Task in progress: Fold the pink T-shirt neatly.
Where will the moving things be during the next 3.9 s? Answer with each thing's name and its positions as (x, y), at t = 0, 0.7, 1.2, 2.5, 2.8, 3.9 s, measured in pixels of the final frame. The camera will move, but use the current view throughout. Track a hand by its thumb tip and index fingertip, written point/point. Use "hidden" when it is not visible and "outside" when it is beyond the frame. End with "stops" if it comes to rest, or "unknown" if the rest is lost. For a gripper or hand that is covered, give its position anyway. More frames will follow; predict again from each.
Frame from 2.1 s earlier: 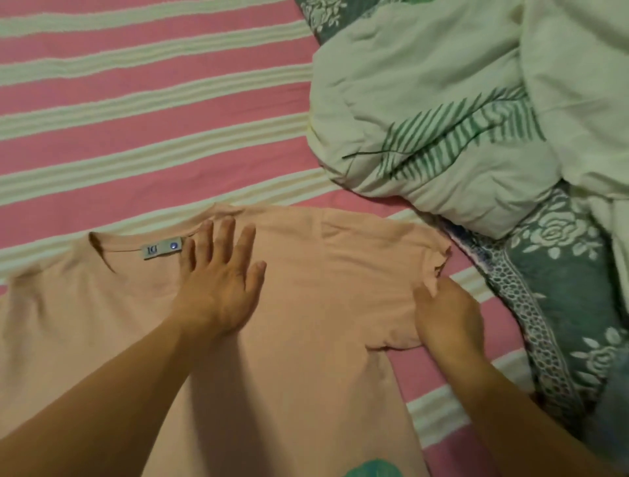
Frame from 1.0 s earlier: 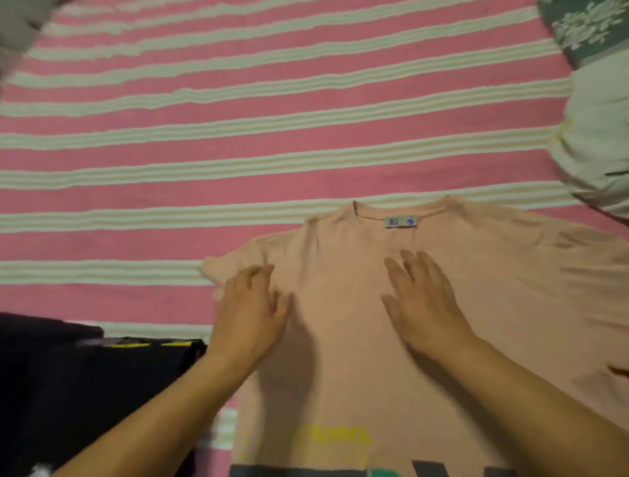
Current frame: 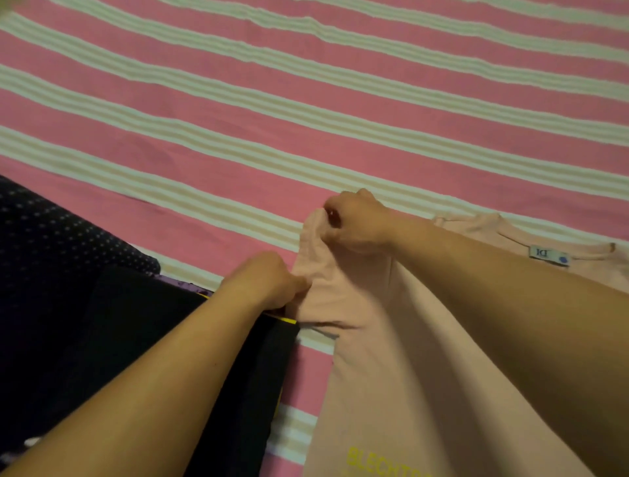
pink printed T-shirt: (472, 413) (483, 421) (477, 421) (486, 422) (487, 425) (460, 421)
left hand: (311, 277)/(280, 288) (314, 237)/(298, 248) (314, 282)/(284, 294) (318, 258)/(310, 227) (337, 219)/(325, 222) (604, 345)/(589, 304)
right hand: (321, 231)/(331, 228) (444, 236)/(451, 207) (373, 233)/(375, 220) (509, 241)/(508, 223) (580, 277)/(598, 256) outside

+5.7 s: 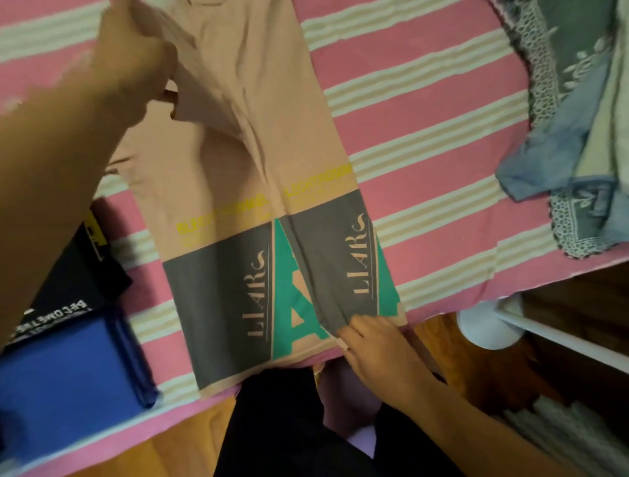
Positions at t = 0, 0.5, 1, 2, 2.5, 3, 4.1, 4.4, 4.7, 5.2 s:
pink printed T-shirt: (260, 187) (257, 185) (246, 189) (239, 174) (237, 180) (223, 158) (247, 144) (247, 161) stops
right hand: (344, 354)/(341, 344) (391, 307)/(403, 316) (351, 173)/(350, 176) (233, 9)/outside (202, 162)/(189, 129) (224, 103)/(214, 99) (301, 65)/(301, 49) outside outside (268, 10)/(281, 13)

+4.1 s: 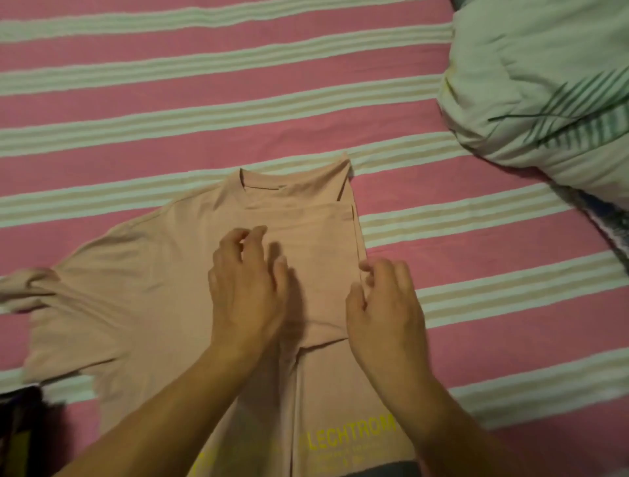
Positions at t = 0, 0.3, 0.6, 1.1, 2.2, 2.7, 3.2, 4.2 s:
pink printed T-shirt: (265, 379) (269, 375) (270, 367) (266, 375) (255, 377) (270, 372) (273, 364) (259, 443)
left hand: (274, 256)/(258, 230) (261, 197)/(254, 214) (232, 198)/(229, 207) (246, 221)/(244, 220) (339, 319)/(317, 275) (109, 324)/(98, 306) (62, 314)/(59, 319) outside
right hand: (355, 282)/(358, 262) (361, 175)/(353, 152) (334, 164)/(336, 160) (325, 201)/(339, 207) (321, 234)/(329, 195) (186, 265)/(184, 221) (169, 279)/(167, 239) (156, 255)/(157, 240)

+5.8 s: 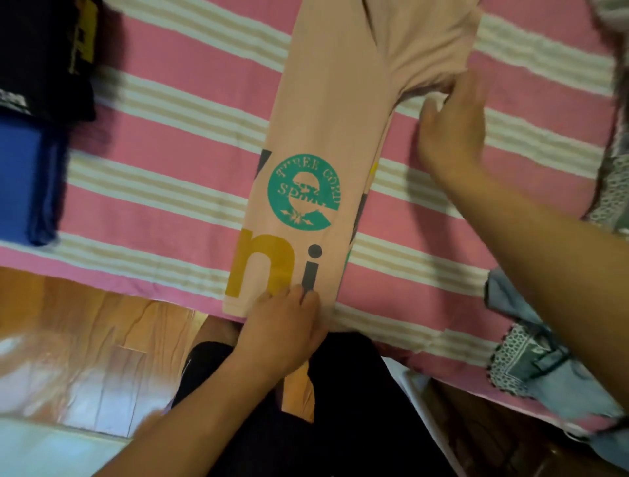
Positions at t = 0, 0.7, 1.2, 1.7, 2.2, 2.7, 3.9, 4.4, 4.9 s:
pink printed T-shirt: hidden (314, 160) (333, 127) (333, 116) (342, 96) (340, 111) (335, 109) (336, 112) (332, 124)

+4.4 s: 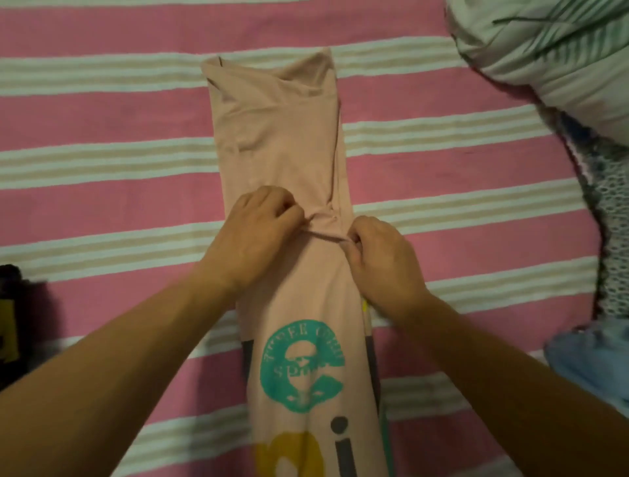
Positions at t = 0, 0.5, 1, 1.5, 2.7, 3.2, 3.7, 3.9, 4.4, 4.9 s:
pink printed T-shirt: (300, 270) (301, 284) (303, 322) (306, 325) (294, 263) (304, 336) (302, 337) (303, 322) (304, 341) (306, 340)
left hand: (292, 233)/(292, 218) (341, 472)/(336, 449) outside outside (222, 86)/(223, 73) (231, 298)/(242, 289) (302, 251)/(290, 202) (291, 217)/(284, 172) (322, 312)/(304, 260) outside
right hand: (347, 243)/(356, 247) (346, 259)/(366, 274) (346, 281)/(351, 284) (350, 283)/(366, 284) (330, 88)/(321, 67) (362, 269)/(350, 254) (328, 204)/(325, 186) (305, 217)/(303, 175) (319, 285)/(311, 242) outside/(357, 471)

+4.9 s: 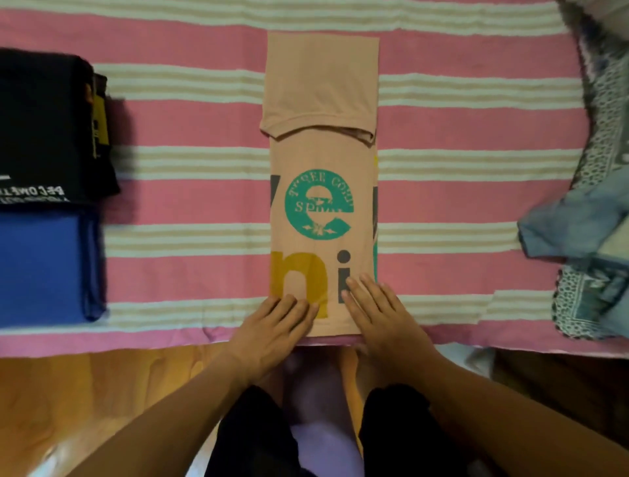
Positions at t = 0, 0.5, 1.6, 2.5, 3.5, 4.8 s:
pink printed T-shirt: (322, 185) (323, 242) (323, 218) (321, 272) (322, 226) (86, 339)
left hand: (293, 329)/(310, 303) (291, 394)/(295, 390) (280, 287)/(269, 273) (273, 337)/(296, 328) (328, 221)/(325, 183) (1, 356)/(4, 352)
right hand: (356, 337)/(349, 290) (371, 375)/(368, 372) (372, 278)/(381, 272) (379, 338)/(354, 324) (340, 204)/(348, 167) (136, 344)/(120, 327)

